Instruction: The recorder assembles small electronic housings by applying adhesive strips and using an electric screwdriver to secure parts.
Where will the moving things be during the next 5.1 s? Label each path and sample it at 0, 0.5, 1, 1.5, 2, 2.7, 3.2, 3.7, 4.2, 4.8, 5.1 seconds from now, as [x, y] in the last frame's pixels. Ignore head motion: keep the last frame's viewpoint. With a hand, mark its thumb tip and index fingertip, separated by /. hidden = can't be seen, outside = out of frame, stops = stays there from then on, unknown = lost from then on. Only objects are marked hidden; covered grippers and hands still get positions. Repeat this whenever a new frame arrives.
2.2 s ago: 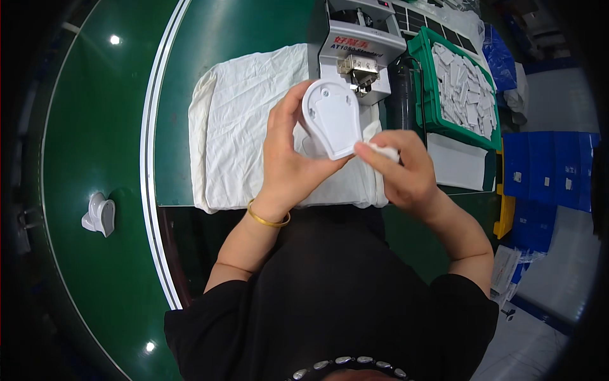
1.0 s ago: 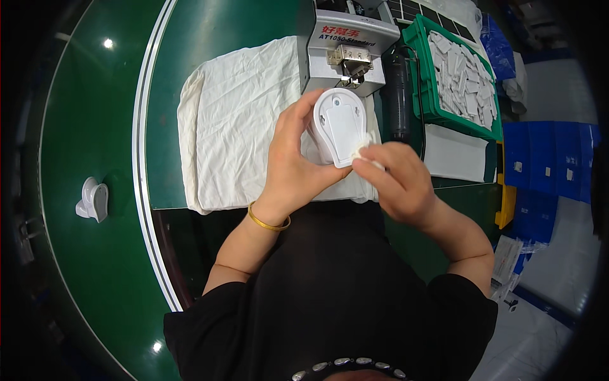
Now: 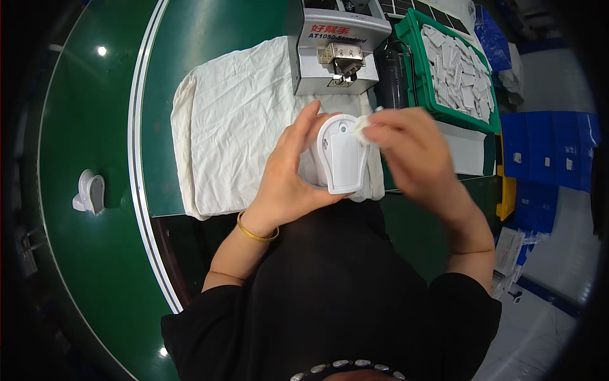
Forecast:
white miniature toilet-shaped housing: [342, 153] [352, 164] [351, 165] [345, 158] [340, 159] [319, 141] [290, 138] [222, 43] outside hidden hidden
white miniature toilet-shaped housing: [89, 192] [89, 192] [89, 192] [89, 192] [89, 192] [89, 192] [89, 192] [89, 192] [89, 192] [131, 89] [287, 144]
small white wiping cloth: [364, 129] [358, 117] [373, 135] [368, 127] [367, 126] [381, 91] stops
left hand: [345, 187]/[318, 102] [352, 193]/[331, 108] [349, 194]/[326, 105] [342, 182]/[325, 101] [341, 189]/[313, 100] [338, 191]/[286, 81] [255, 118]/[300, 111] [233, 69]/[211, 35] outside [152, 97]/[147, 76] [282, 154]/[272, 105]
right hand: [389, 140]/[375, 131] [376, 118]/[367, 107] [369, 134]/[360, 124] [363, 132]/[358, 122] [365, 128]/[362, 119] [403, 95]/[406, 70] [313, 158]/[315, 106] [319, 150]/[318, 89] [373, 141]/[368, 111] [326, 137]/[323, 94] [311, 144]/[298, 104]

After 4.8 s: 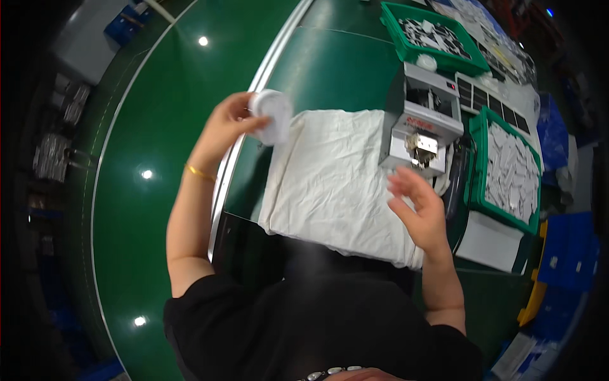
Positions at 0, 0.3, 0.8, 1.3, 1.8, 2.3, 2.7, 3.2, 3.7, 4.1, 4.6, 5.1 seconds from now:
white miniature toilet-shaped housing: [270, 116] [372, 202] [397, 223] [399, 232] [400, 240] [396, 238] [394, 250] [392, 251] [392, 251] [393, 254] [393, 252] [390, 239]
black electric screwdriver: [457, 181] [457, 181] [457, 181] [457, 181] [475, 181] [481, 139] [456, 129] [460, 253] [450, 258] [443, 256] [475, 236] [454, 181]
left hand: [266, 121]/[264, 100] [359, 207]/[361, 168] [388, 224]/[388, 189] [393, 259]/[391, 183] [396, 270]/[397, 198] [394, 271]/[395, 205] [388, 276]/[404, 234] [386, 274]/[404, 252] [388, 274]/[401, 255] [386, 272]/[403, 255] [386, 271]/[402, 251] [382, 275]/[380, 190]
right hand: [391, 205]/[399, 170] [381, 206]/[379, 172] [397, 218]/[402, 195] [450, 187]/[468, 177] [462, 196]/[469, 176] [505, 136]/[503, 127] [449, 110]/[473, 81] [443, 256]/[483, 197] [438, 258]/[471, 211] [431, 260]/[460, 229] [461, 233]/[485, 179] [452, 165]/[470, 154]

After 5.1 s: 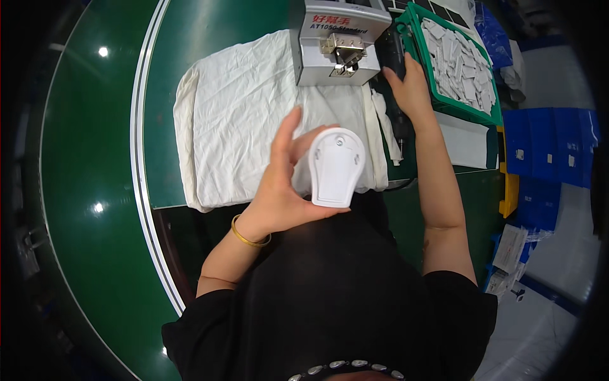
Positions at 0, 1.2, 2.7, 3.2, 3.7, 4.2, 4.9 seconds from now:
white miniature toilet-shaped housing: [336, 167] [363, 126] [308, 128] stops
small white wiping cloth: [386, 127] [401, 110] [396, 121] [419, 119] [419, 101] [419, 104] [410, 134]
black electric screwdriver: [395, 86] [424, 71] stops
left hand: [346, 212]/[304, 111] [359, 151]/[380, 113] [394, 155]/[386, 128] [388, 116]/[379, 115] [369, 83]/[371, 87] [379, 85]/[366, 89] [376, 97]/[379, 105]
right hand: [387, 69]/[405, 54] [417, 98]/[407, 94] [384, 139]/[377, 123] [416, 109]/[403, 91] [441, 106]/[430, 101] [440, 100]/[427, 90] [407, 142]/[405, 136]

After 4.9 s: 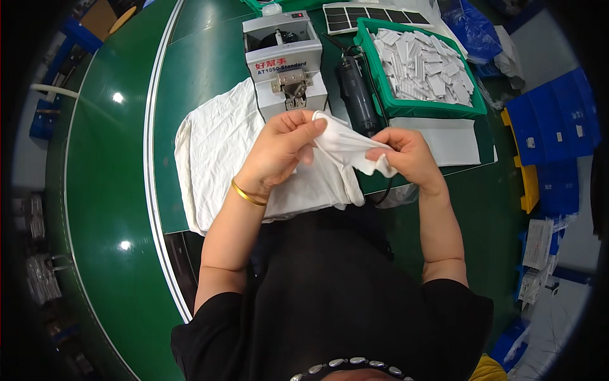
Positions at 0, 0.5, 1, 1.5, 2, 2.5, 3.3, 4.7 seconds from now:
white miniature toilet-shaped housing: [266, 158] [266, 158] [266, 158] [266, 158] [266, 158] [271, 152] [278, 144] [292, 154]
small white wiping cloth: [349, 146] [370, 152] [363, 143] [389, 110] [357, 137] outside [279, 11] [288, 114]
left hand: [320, 119]/[328, 126] [349, 137]/[343, 114] [348, 150]/[347, 139] [340, 161]/[335, 142] [360, 151]/[346, 129] [299, 176]/[291, 121] [299, 189]/[261, 109] [310, 200]/[266, 112]
right hand: [369, 155]/[367, 149] [377, 139]/[370, 136] [385, 149]/[389, 139] [404, 110]/[399, 102] [367, 125]/[359, 117] [325, 2]/outside [295, 8]/[279, 10] [317, 126]/[283, 120]

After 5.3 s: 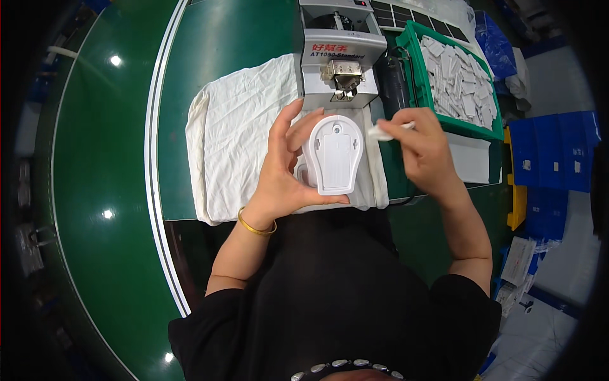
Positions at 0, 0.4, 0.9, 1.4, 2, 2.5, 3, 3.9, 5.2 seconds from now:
white miniature toilet-shaped housing: [335, 155] [339, 148] [358, 165] [346, 152] [361, 160] [340, 147] [317, 148] [308, 148] [256, 97]
small white wiping cloth: [386, 131] [378, 164] [387, 134] [377, 175] [373, 156] [391, 143] [381, 140] [389, 103] hidden
left hand: [348, 207]/[300, 100] [355, 197]/[306, 99] [362, 211]/[336, 118] [360, 189]/[324, 108] [371, 201]/[341, 113] [356, 185]/[314, 102] [293, 123]/[337, 125] [288, 124]/[347, 132] [288, 138]/[235, 60]
right hand: [402, 141]/[379, 127] [389, 180]/[366, 160] [389, 161]/[374, 141] [385, 194]/[365, 182] [380, 181]/[364, 165] [406, 158]/[388, 143] [393, 151]/[377, 136] [410, 113]/[396, 102] [343, 131]/[344, 84]

